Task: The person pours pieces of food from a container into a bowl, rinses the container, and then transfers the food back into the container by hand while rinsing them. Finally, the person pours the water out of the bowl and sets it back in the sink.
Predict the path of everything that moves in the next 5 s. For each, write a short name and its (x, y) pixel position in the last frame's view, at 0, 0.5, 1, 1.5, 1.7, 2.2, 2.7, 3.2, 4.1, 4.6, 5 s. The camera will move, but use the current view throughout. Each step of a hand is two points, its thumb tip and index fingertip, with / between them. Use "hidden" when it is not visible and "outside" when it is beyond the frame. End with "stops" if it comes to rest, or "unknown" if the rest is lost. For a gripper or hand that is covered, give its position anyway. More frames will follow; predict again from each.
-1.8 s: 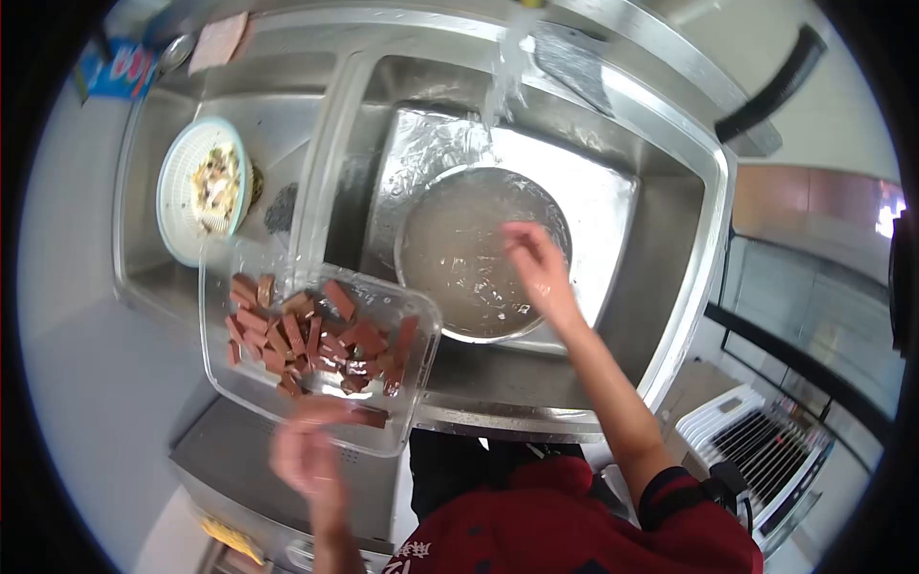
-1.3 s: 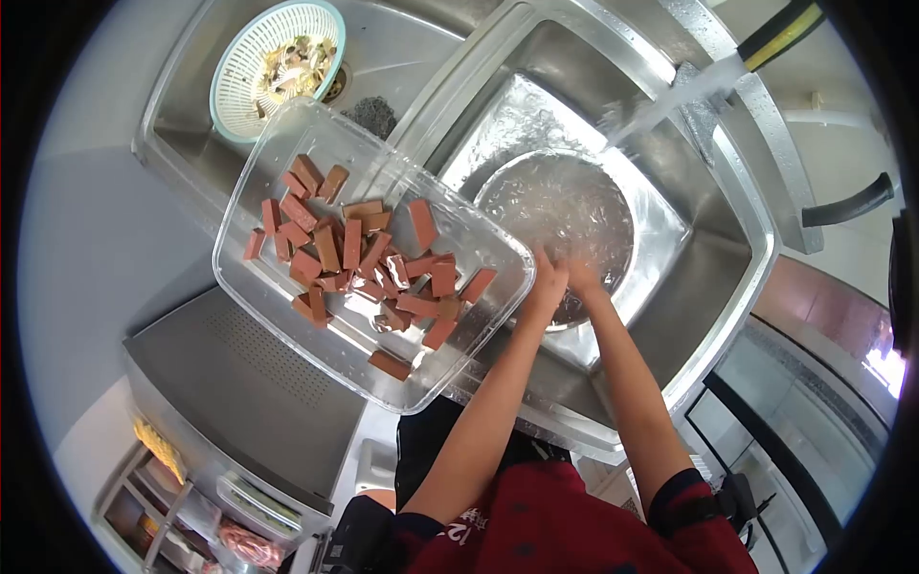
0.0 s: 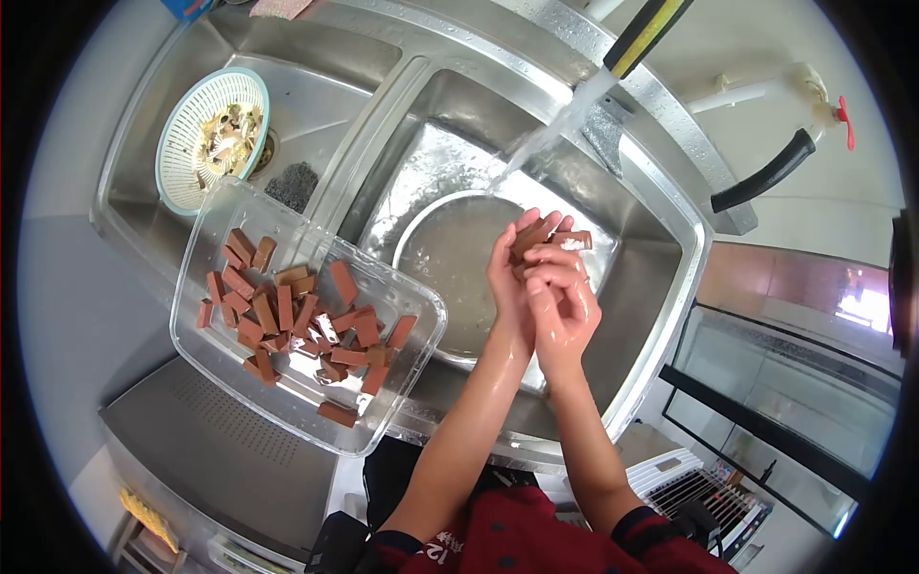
handful of reddish-brown food pieces: (537, 238) (501, 150) (508, 138) (560, 149) (506, 130) (488, 166) (215, 329) hidden hidden hidden hidden
handful of reddish-brown food pieces: (572, 240) (600, 156) (604, 146) (613, 188) (569, 148) (559, 175) hidden hidden hidden hidden hidden
handful of reddish-brown food pieces: hidden hidden hidden hidden hidden hidden hidden hidden hidden (489, 303) (519, 220)
left hand: (505, 225)/(537, 214) (444, 146)/(470, 117) (464, 129)/(488, 106) (523, 123)/(551, 113) (460, 112)/(490, 92) (456, 148)/(465, 123) (178, 327)/(191, 291) (426, 420)/(431, 396) (481, 294)/(466, 290) (486, 283)/(492, 283) (494, 197)/(509, 181)
right hand: (529, 282)/(533, 277) (638, 143)/(613, 123) (634, 133)/(614, 115) (639, 180)/(625, 164) (590, 134)/(569, 120) (572, 143)/(545, 137) (256, 275)/(264, 266) (492, 229)/(483, 223) (477, 314)/(476, 295) (509, 290)/(510, 287) (591, 191)/(572, 189)

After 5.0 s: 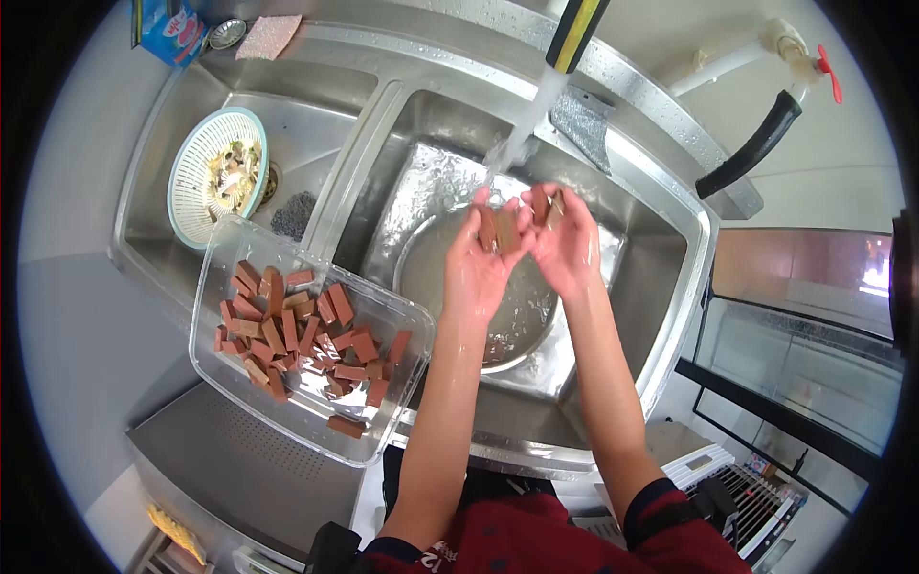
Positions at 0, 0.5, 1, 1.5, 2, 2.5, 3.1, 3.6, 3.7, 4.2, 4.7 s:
handful of reddish-brown food pieces: (498, 230) (497, 155) (516, 179) (533, 156) (519, 148) (505, 157) (505, 147) (513, 145) (513, 146) (516, 186) (524, 160)
small bunch of reddish-brown food pieces: (547, 207) (547, 168) (572, 280) (566, 300) (565, 298) (557, 304) (555, 303) (560, 305) (559, 305) (551, 314) (548, 320)
left hand: (468, 210)/(486, 192) (465, 142)/(479, 121) (500, 140)/(527, 126) (549, 165)/(493, 113) (546, 154)/(534, 137) (479, 116)/(518, 114) (478, 118)/(526, 98) (489, 112)/(533, 93) (490, 112)/(534, 91) (491, 151)/(518, 143) (534, 127)/(531, 125)
right hand: (570, 191)/(549, 192) (563, 149)/(552, 153) (585, 267)/(578, 267) (578, 287)/(572, 287) (581, 284)/(574, 284) (570, 291)/(564, 291) (568, 290)/(562, 290) (574, 281)/(570, 297) (572, 282)/(569, 297) (562, 291)/(560, 307) (558, 298)/(556, 314)

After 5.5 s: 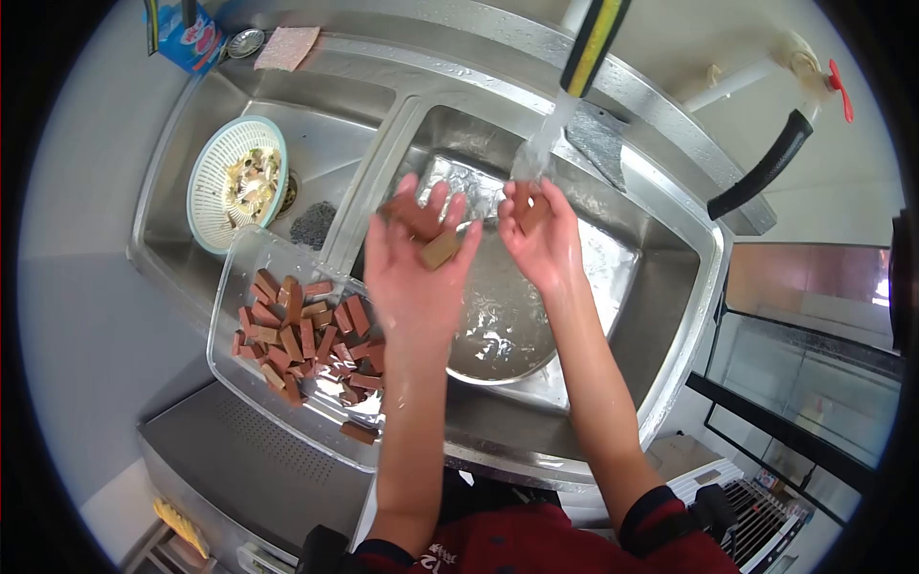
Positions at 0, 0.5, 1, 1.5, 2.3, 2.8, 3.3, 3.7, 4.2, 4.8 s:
handful of reddish-brown food pieces: (425, 231) (263, 388) hidden hidden hidden hidden hidden hidden hidden hidden
small bunch of reddish-brown food pieces: (530, 210) (436, 233) hidden hidden hidden hidden hidden hidden hidden hidden
reddish-brown food scraps: hidden hidden hidden hidden hidden (513, 249) (526, 175) (542, 142) (361, 210) hidden
left hand: (374, 218)/(410, 183) (230, 382)/(260, 357) (392, 424)/(412, 411) (472, 293)/(454, 266) (492, 356)/(487, 351) (511, 251)/(520, 244) (533, 161)/(537, 156) (534, 130)/(551, 128) (353, 224)/(354, 199) (360, 406)/(358, 386)
right hand: (549, 184)/(535, 190) (438, 196)/(416, 207) (541, 258)/(529, 252) (490, 290)/(491, 269) (501, 358)/(503, 357) (550, 250)/(544, 241) (563, 221)/(553, 215) (559, 219)/(548, 212) (487, 182)/(480, 172) (523, 276)/(526, 265)

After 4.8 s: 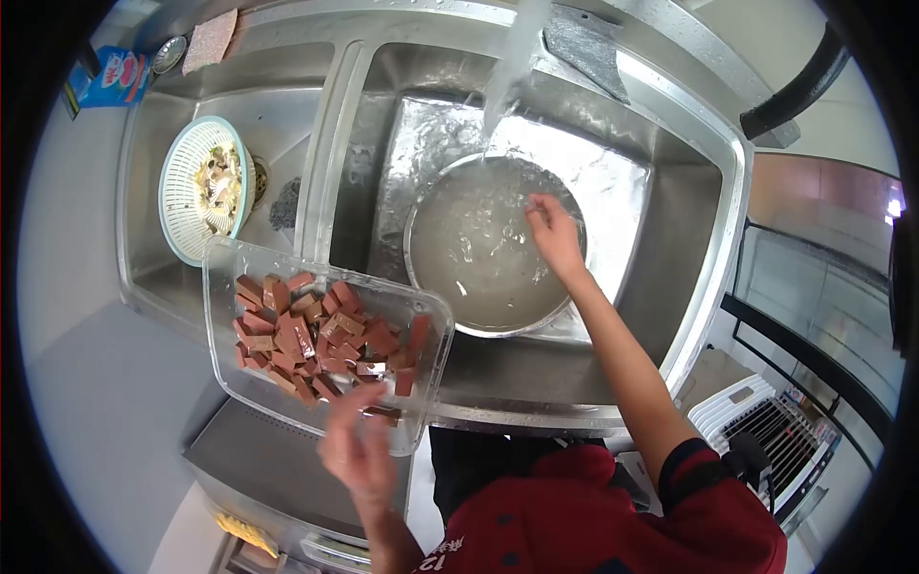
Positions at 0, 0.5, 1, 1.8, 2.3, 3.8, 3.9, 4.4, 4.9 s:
steel bowl: (494, 245) (494, 245) (497, 250) (498, 221) (726, 272) (577, 192) (579, 238) (542, 240) (412, 230)
left hand: (368, 412)/(361, 389) (406, 424)/(403, 404) (381, 446)/(377, 424) (307, 444)/(293, 428) (319, 426)/(314, 399) (320, 429)/(306, 402) (319, 428)/(307, 400) (311, 430)/(310, 403) (217, 397)/(229, 381)
right hand: (528, 212)/(529, 199) (441, 259)/(442, 236) (555, 283)/(563, 263) (591, 222)/(588, 211) (773, 347)/(773, 366) (623, 290)/(634, 284) (666, 301)/(672, 310) (629, 269)/(632, 274) (433, 342)/(437, 342)

